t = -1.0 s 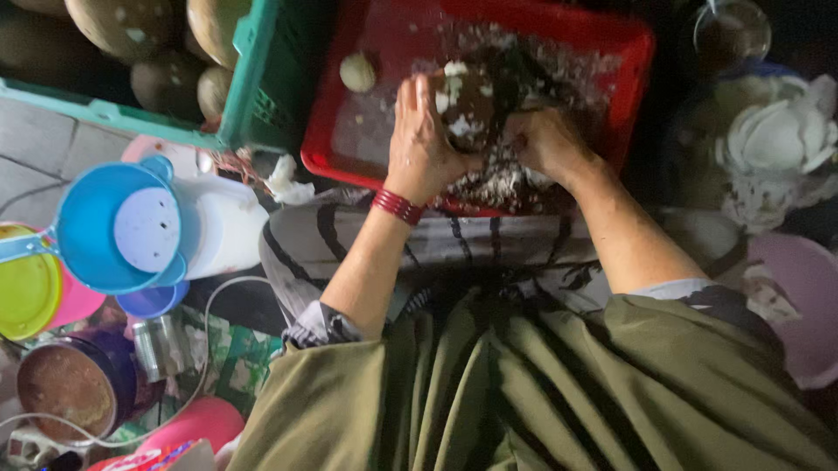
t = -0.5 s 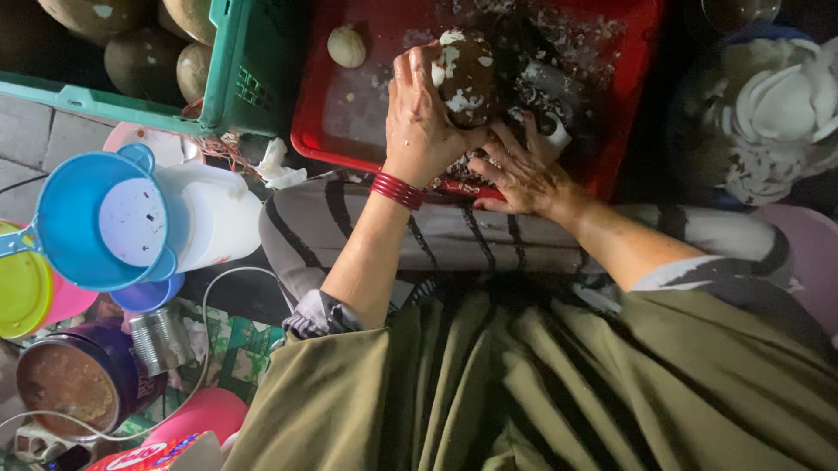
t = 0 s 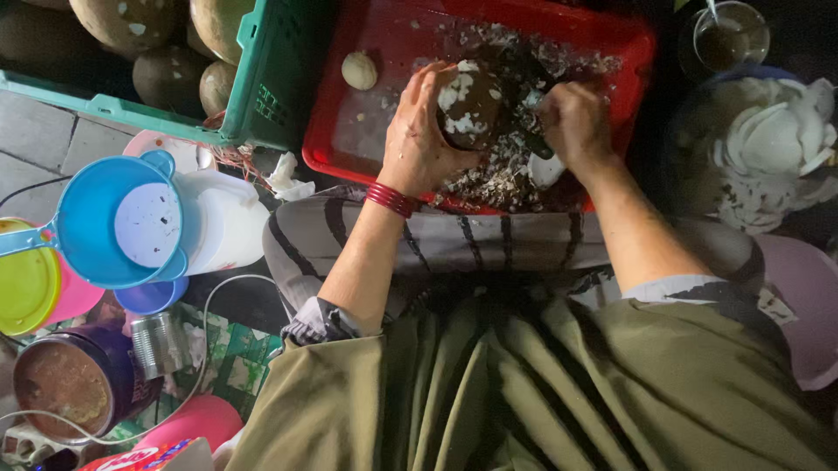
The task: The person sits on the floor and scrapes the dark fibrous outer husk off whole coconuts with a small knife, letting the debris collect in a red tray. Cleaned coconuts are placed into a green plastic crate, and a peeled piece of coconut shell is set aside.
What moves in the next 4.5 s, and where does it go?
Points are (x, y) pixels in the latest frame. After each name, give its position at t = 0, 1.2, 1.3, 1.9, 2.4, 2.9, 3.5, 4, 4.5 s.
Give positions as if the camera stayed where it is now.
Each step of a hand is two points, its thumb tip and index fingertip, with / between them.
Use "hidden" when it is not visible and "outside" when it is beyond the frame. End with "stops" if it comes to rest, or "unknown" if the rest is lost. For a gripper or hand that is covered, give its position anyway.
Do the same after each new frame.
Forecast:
brown coconut with white patches: (467, 105) (463, 96) (465, 95) (465, 97) (459, 99) (464, 86) (468, 69) (475, 12) outside
small knife: (534, 139) (495, 74) (504, 73) (489, 84) (482, 86) (481, 51) (481, 36) outside outside
left hand: (477, 156)/(453, 68) (487, 139)/(455, 58) (483, 137)/(454, 60) (484, 147)/(462, 67) (474, 138)/(455, 71) (482, 132)/(451, 50) (482, 112)/(464, 28) (484, 62)/outside (482, 29)/outside
right hand: (541, 109)/(544, 112) (504, 102)/(496, 89) (500, 101)/(497, 96) (492, 111)/(492, 91) (480, 117)/(479, 99) (480, 87)/(472, 61) (486, 68)/(483, 54) (498, 7)/outside outside

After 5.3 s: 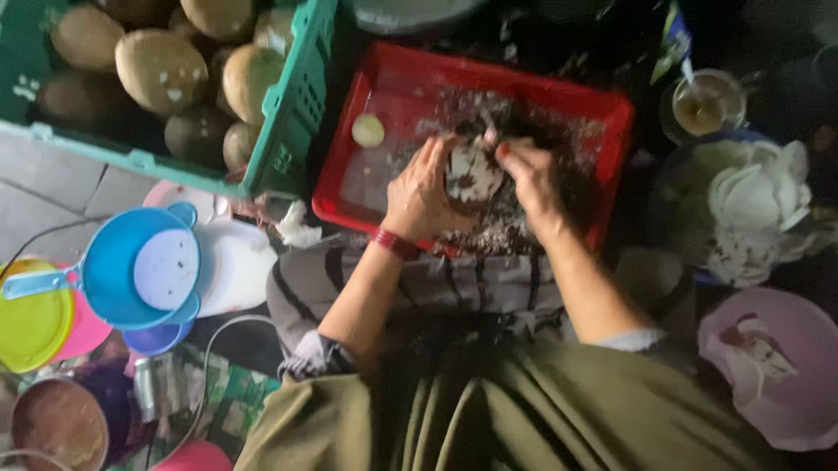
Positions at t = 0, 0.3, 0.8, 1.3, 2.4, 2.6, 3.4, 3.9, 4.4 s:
brown coconut with white patches: (471, 174) (470, 164) (459, 87) (479, 16) outside outside outside outside outside
small knife: (488, 124) (477, 135) (471, 63) outside outside outside outside outside outside
left hand: (474, 216)/(458, 136) (493, 189)/(468, 122) (477, 122)/(452, 43) (497, 63)/outside outside outside outside outside outside
right hand: (496, 148)/(486, 137) (498, 160)/(498, 143) (484, 81)/(481, 69) (499, 1)/outside outside outside outside outside outside

